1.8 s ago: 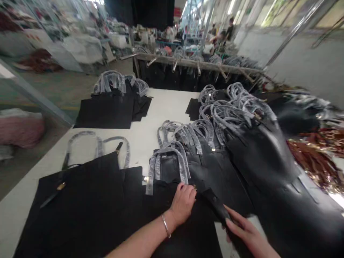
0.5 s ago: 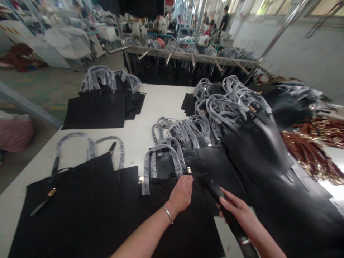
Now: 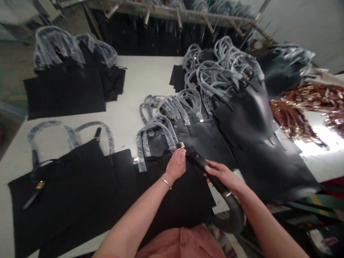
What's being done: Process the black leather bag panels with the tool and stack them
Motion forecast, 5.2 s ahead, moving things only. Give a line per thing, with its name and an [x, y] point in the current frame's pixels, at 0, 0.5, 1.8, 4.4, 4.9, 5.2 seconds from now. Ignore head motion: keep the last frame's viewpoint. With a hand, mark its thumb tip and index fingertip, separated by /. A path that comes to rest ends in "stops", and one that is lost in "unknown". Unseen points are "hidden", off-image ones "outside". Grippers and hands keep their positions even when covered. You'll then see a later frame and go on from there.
black handheld nozzle tool with hose: [210, 173] [242, 191] [243, 221] [149, 185] [148, 184] [142, 182]
left hand: [184, 160]/[188, 152] [186, 146]/[189, 142] [195, 181]/[198, 174] unknown
right hand: [204, 167]/[201, 161] [237, 184]/[232, 175] [242, 217]/[237, 205] [138, 180]/[142, 173] [139, 179]/[143, 173] [131, 178]/[135, 170]

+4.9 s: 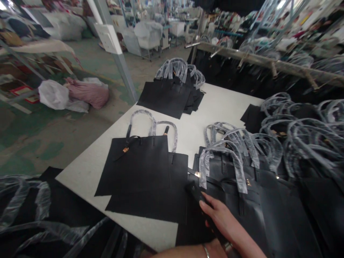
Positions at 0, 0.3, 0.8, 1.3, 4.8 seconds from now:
black handheld nozzle tool with hose: [206, 209] [202, 203] [238, 219] [268, 252] [271, 256]
black leather bag panel with wrapped handle: [221, 224] [221, 224] [218, 223] [224, 226] [240, 239]
right hand: [202, 198]/[198, 191] [196, 192]/[194, 184] [243, 225]/[237, 208] outside/[263, 238] outside/[265, 242]

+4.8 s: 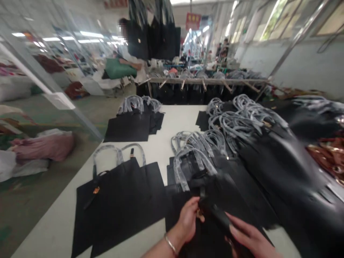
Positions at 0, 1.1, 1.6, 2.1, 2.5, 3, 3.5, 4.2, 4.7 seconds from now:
black handheld nozzle tool with hose: [223, 221] [229, 238] [232, 231] [228, 232] [229, 230] [231, 225] [265, 228] [294, 247] [243, 245]
black leather bag panel with wrapped handle: [207, 222] [212, 233] [214, 231] [215, 230] [216, 229] [213, 230] [213, 214] [206, 224] [200, 226]
left hand: [202, 203]/[204, 203] [209, 221]/[207, 213] [208, 222]/[208, 210] [207, 221]/[209, 212] [207, 220]/[210, 212] [192, 202]/[190, 198] [191, 190]/[190, 182] [211, 202]/[218, 195] [205, 214]/[206, 201]
right hand: [230, 225]/[223, 214] [232, 239]/[226, 226] [231, 226]/[229, 216] [227, 229]/[221, 218] [231, 229]/[225, 219] [232, 222]/[231, 216] [267, 228]/[266, 223] [293, 243]/[291, 236] [240, 239]/[236, 232]

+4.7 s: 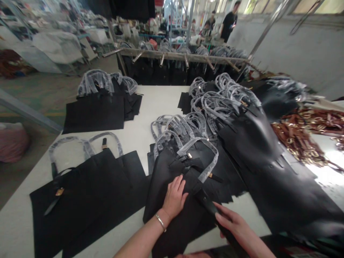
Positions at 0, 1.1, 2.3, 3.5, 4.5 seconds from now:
black handheld nozzle tool with hose: [216, 214] [236, 215] [191, 194] [206, 192] [205, 201]
black leather bag panel with wrapped handle: [180, 204] [183, 203] [181, 205] [179, 209] [185, 209]
left hand: [185, 193]/[186, 181] [185, 194]/[188, 183] [190, 204]/[192, 202] [185, 183]/[186, 169] [190, 167]/[186, 173]
right hand: [214, 211]/[212, 203] [234, 209]/[233, 202] [181, 183]/[180, 177] [203, 189]/[207, 180] [202, 194]/[202, 187]

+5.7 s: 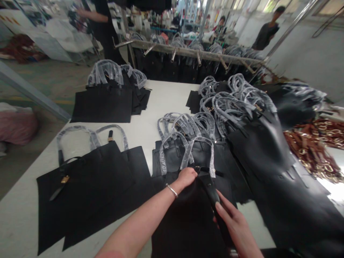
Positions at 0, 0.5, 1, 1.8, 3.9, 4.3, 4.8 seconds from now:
black handheld nozzle tool with hose: [216, 205] [215, 207] [215, 212] [189, 200] hidden [187, 203] [192, 205]
black leather bag panel with wrapped handle: [191, 219] [192, 220] [192, 221] [190, 214] [99, 191] [87, 189] [87, 189]
black leather bag panel with wrapped handle: hidden hidden hidden hidden [183, 203] [183, 206] [192, 214]
left hand: [195, 174]/[196, 179] [196, 176]/[198, 179] [196, 176]/[198, 179] [167, 180]/[166, 174] [59, 191]/[42, 190] [155, 178]/[156, 173] [174, 179]/[175, 178]
right hand: [217, 205]/[216, 195] [216, 208]/[215, 199] [216, 212]/[214, 201] [187, 198]/[187, 188] unknown

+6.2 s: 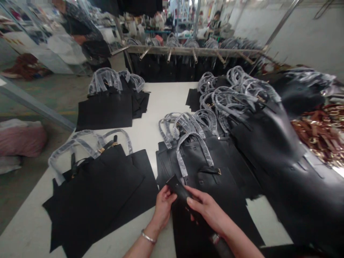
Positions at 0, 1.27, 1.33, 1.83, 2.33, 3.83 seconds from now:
black handheld nozzle tool with hose: [189, 204] [241, 197] [242, 199] [234, 201] [245, 202] [236, 191]
black leather bag panel with wrapped handle: [209, 215] [200, 215] [202, 215] [201, 211] stops
left hand: [179, 194]/[176, 182] [202, 174]/[202, 163] [205, 172]/[206, 164] [205, 166]/[203, 165] [207, 170]/[205, 166] [208, 168]/[213, 167]
right hand: [186, 196]/[183, 185] [237, 187]/[236, 180] [240, 189]/[238, 181] [230, 188]/[227, 183] [243, 184]/[239, 182] [239, 181]/[235, 174]

